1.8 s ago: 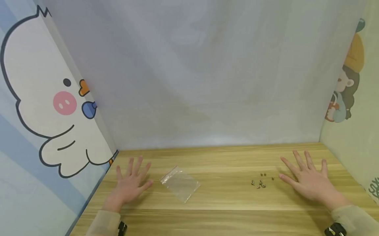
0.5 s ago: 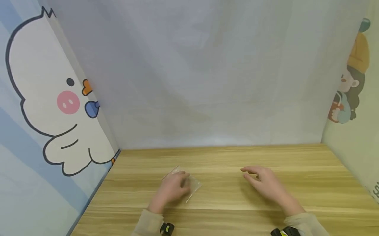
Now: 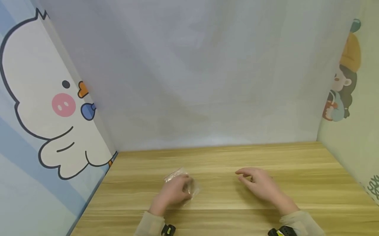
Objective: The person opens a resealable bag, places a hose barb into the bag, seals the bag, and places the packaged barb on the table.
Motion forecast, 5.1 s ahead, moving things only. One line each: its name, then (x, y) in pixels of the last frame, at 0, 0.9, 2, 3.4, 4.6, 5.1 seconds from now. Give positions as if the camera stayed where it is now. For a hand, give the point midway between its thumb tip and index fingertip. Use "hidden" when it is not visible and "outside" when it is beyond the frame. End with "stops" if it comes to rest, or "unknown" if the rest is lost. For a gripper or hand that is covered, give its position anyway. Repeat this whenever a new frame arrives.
clear resealable plastic bag: (186, 185) (197, 187) (207, 196) stops
left hand: (190, 184) (202, 190) (209, 191) (209, 187) (215, 186) (213, 189)
right hand: (232, 171) (225, 178) (220, 187) (218, 191) stops

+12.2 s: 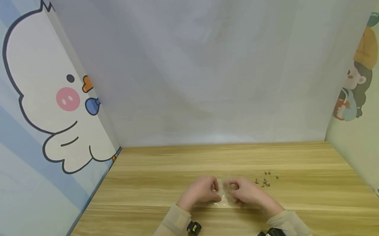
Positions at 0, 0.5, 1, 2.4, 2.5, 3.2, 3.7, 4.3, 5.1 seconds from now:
left hand: (214, 191) (215, 191) (215, 192) (222, 189) (221, 188) (221, 187) (224, 193) stops

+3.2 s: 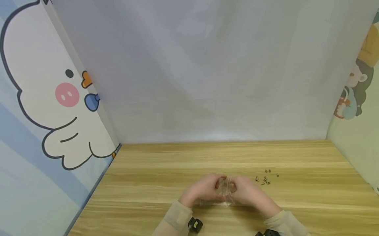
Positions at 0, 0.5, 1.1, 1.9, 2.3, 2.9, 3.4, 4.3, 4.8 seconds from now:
right hand: (219, 188) (222, 187) (225, 188) (225, 188) (225, 188) (227, 190) (228, 191) (246, 181) (262, 170)

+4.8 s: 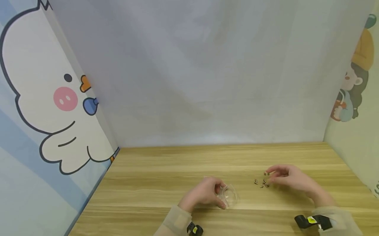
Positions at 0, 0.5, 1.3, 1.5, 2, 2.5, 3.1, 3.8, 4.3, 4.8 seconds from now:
small metal hose barb: (276, 178) (276, 178) (276, 178) (276, 178) (276, 179) (277, 178) (277, 179) (271, 179) (240, 190) (233, 191)
right hand: (261, 173) (269, 171) (268, 174) (268, 174) (268, 175) (268, 175) (269, 176) (263, 176) (235, 186) (228, 188)

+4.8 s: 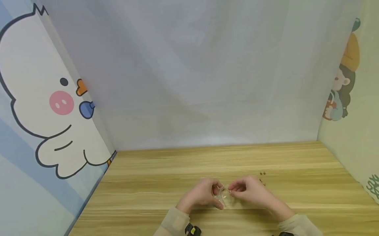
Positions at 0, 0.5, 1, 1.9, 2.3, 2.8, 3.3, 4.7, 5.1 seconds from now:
right hand: (225, 188) (224, 189) (223, 189) (225, 187) (233, 181) (249, 174) (257, 180) stops

